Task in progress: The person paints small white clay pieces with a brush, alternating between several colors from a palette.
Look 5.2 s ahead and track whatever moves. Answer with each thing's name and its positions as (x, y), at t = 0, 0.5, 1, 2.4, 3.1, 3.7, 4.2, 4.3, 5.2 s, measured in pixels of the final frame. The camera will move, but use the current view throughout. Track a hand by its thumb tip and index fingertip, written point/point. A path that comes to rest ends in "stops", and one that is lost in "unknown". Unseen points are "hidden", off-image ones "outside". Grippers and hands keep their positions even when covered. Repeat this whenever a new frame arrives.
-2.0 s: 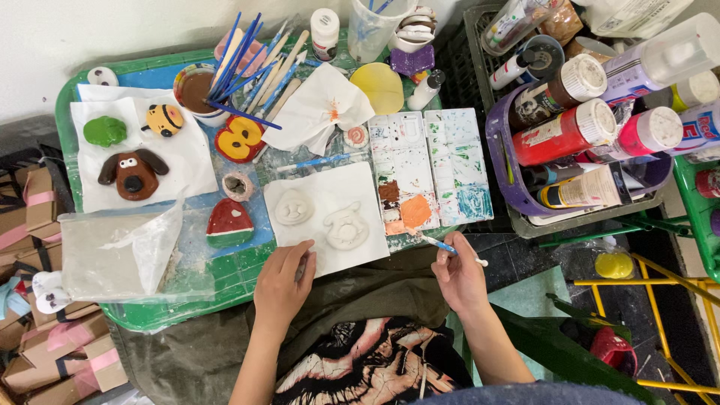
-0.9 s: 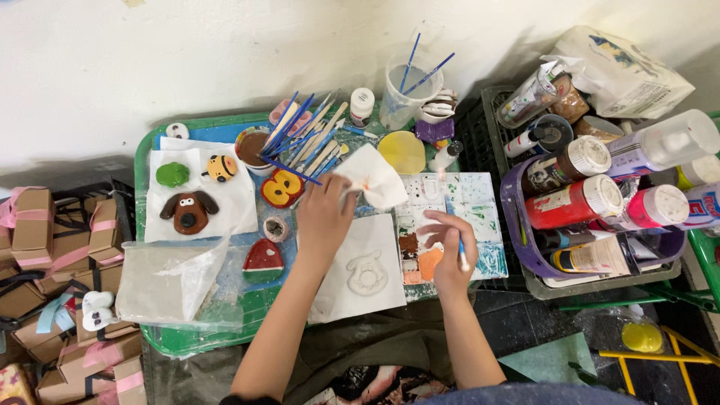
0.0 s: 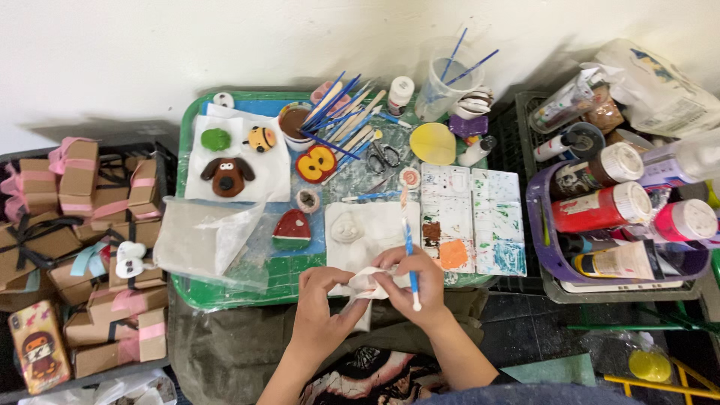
paint-stained white tissue: (367, 286) (360, 285) (354, 270) (317, 270) (394, 298) (379, 303) (356, 285) (364, 288) (377, 290)
light blue ball-tipped sculpting tool: (411, 259) (431, 287) (424, 297) (453, 279) (437, 291) (427, 332) (447, 276) (440, 274) (427, 285)
left hand: (366, 299)/(349, 275) (349, 297)/(352, 280) (354, 291)/(351, 279) (320, 287)/(297, 279) (361, 281)/(357, 265) (351, 285)/(328, 278) (339, 279)/(320, 266) (351, 284)/(333, 268) (366, 285)/(343, 268)
right hand: (375, 274)/(399, 270) (424, 284)/(411, 276) (435, 298)/(421, 294) (477, 272)/(465, 281) (439, 295)/(433, 289) (406, 315)/(403, 313) (464, 272)/(450, 280) (459, 270)/(443, 277) (403, 300)/(412, 290)

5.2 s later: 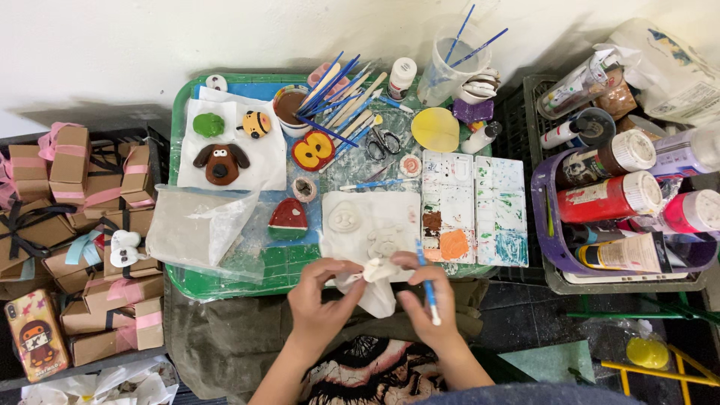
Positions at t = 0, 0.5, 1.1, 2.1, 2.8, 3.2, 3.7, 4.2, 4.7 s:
paint-stained white tissue: (375, 283) (393, 293) (393, 277) (398, 134) stops
light blue ball-tipped sculpting tool: (426, 279) (426, 274) (428, 285) (414, 120) (383, 157) stops
thin blue paintbrush: hidden hidden hidden hidden (331, 97) (345, 87) (374, 83) (323, 102) hidden
left hand: (363, 279)/(339, 262) (388, 293)/(381, 269) (401, 308)/(392, 267) (306, 266)/(302, 255) (282, 244)/(279, 240) (288, 246)/(284, 238) (295, 247)/(290, 237) stops
right hand: (401, 293)/(411, 283) (396, 280)/(415, 275) (402, 272)/(418, 289) (388, 150)/(401, 121) (356, 107)/(350, 89) (360, 77)/(355, 78) (410, 69)/(402, 76) (323, 97)/(327, 95) (347, 69)/(354, 67)

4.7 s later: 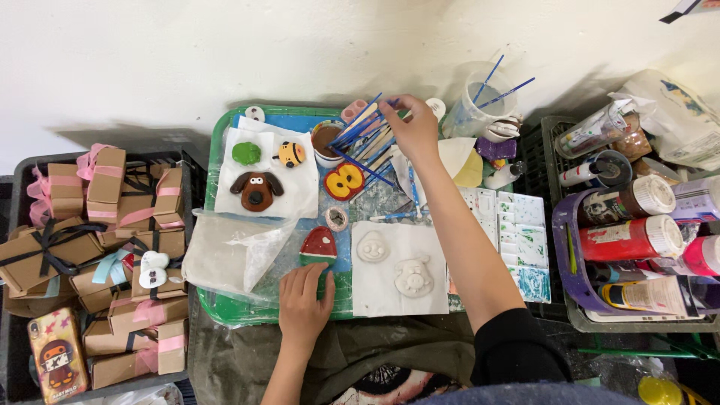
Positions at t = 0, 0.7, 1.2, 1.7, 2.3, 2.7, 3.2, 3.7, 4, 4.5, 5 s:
paint-stained white tissue: (448, 159) (448, 159) (448, 159) (448, 159) (448, 159) (448, 159) (448, 159) (448, 159) (448, 159) (448, 159) (516, 178)
dark blue paintbrush: hidden hidden hidden (365, 127) (384, 113) (383, 114) (421, 81) (480, 170) (464, 180) (473, 171) (468, 174)
left hand: (328, 273)/(323, 264) (329, 274)/(322, 264) (329, 275)/(324, 265) (330, 275)/(324, 265) (330, 275)/(322, 265) (330, 275)/(322, 265) (329, 275)/(323, 266) (329, 275)/(323, 265) (329, 275)/(323, 265) (332, 276)/(328, 269) (403, 246)/(404, 232)
right hand: (383, 105)/(389, 103) (415, 82)/(408, 83) (390, 95)/(391, 93) (391, 100)/(390, 93) (429, 79)/(430, 80) (424, 83)/(426, 80) (442, 72)/(433, 76) (509, 173)/(491, 175) (478, 180)/(468, 180) (470, 185)/(472, 181) (461, 187)/(467, 186)

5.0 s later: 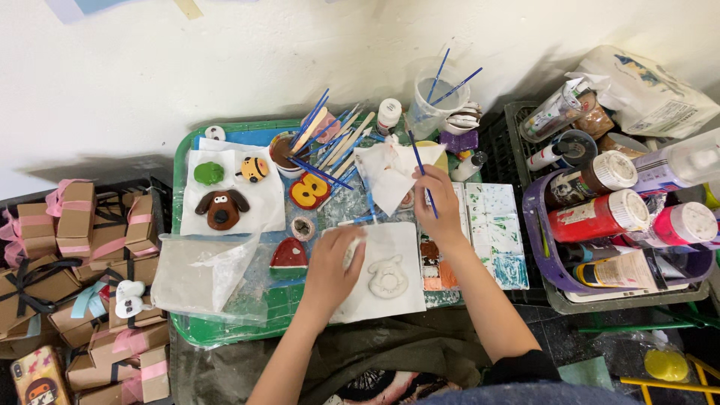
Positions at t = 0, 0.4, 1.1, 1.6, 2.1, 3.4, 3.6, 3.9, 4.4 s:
paint-stained white tissue: (394, 171) (451, 216) (303, 316) (299, 295) (310, 295) (311, 299) (311, 299) (312, 295) (319, 292)
dark blue paintbrush: (421, 169) (474, 200) (325, 301) (294, 118) (284, 111) (274, 117) (288, 94) (288, 92) (303, 111)
left hand: (362, 247)/(361, 234) (363, 220)/(365, 207) (260, 317)/(272, 301) (259, 316)/(249, 301) (269, 314)/(261, 299) (271, 311)/(263, 295) (271, 310)/(263, 295) (274, 306)/(263, 288) (277, 297)/(263, 280)
right hand: (417, 183)/(420, 181) (435, 228)/(469, 228) (316, 306)/(315, 307) (291, 105)/(292, 113) (280, 114)/(283, 113) (268, 119)/(270, 118) (279, 98)/(286, 97) (277, 95)/(285, 92) (328, 142)/(342, 130)

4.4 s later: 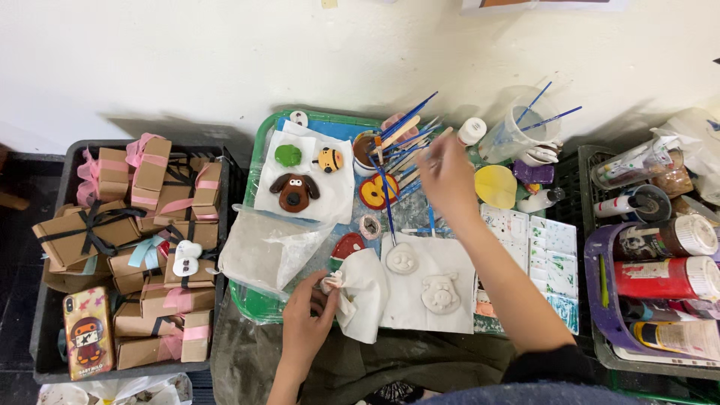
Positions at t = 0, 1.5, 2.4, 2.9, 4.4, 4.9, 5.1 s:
dark blue paintbrush: (407, 117) (407, 117) (399, 95) (404, 92) (378, 114) (418, 85) (422, 83)
right hand: (418, 154)/(436, 146) (434, 99)/(439, 85) (408, 71)/(409, 70) (418, 63)/(417, 65) (373, 103)/(386, 94) (423, 66)/(435, 68) (431, 65)/(438, 62)

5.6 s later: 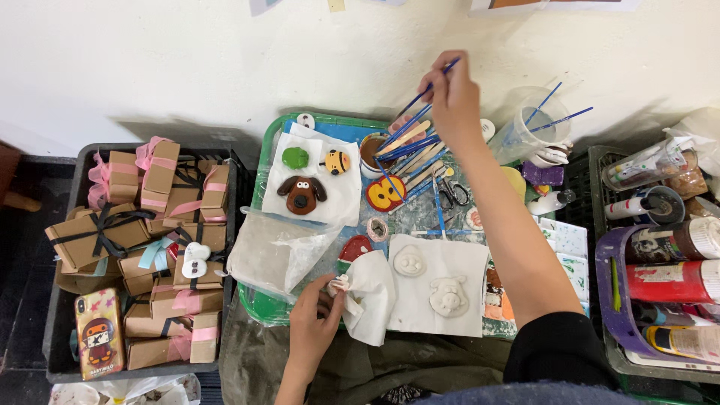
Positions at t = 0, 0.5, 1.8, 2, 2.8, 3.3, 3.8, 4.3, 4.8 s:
paint-stained white tissue: (367, 297) (356, 307) (358, 307) (358, 307) (354, 312) (360, 311) stops
dark blue paintbrush: (425, 90) (424, 286) (401, 306) (401, 313) (399, 297) (460, 230) (388, 131) (407, 117) (408, 118)
left hand: (341, 295)/(332, 276) (330, 313)/(331, 296) (343, 308)/(342, 298) (342, 309)/(342, 298) (343, 308)/(324, 288) (345, 308)/(334, 289) stops
right hand: (437, 69)/(437, 66) (438, 282)/(451, 280) (399, 310)/(408, 314) (399, 313)/(407, 316) (399, 294)/(409, 300) (456, 231)/(465, 228) (377, 134)/(389, 131) (398, 112)/(409, 114) (401, 114)/(410, 115)

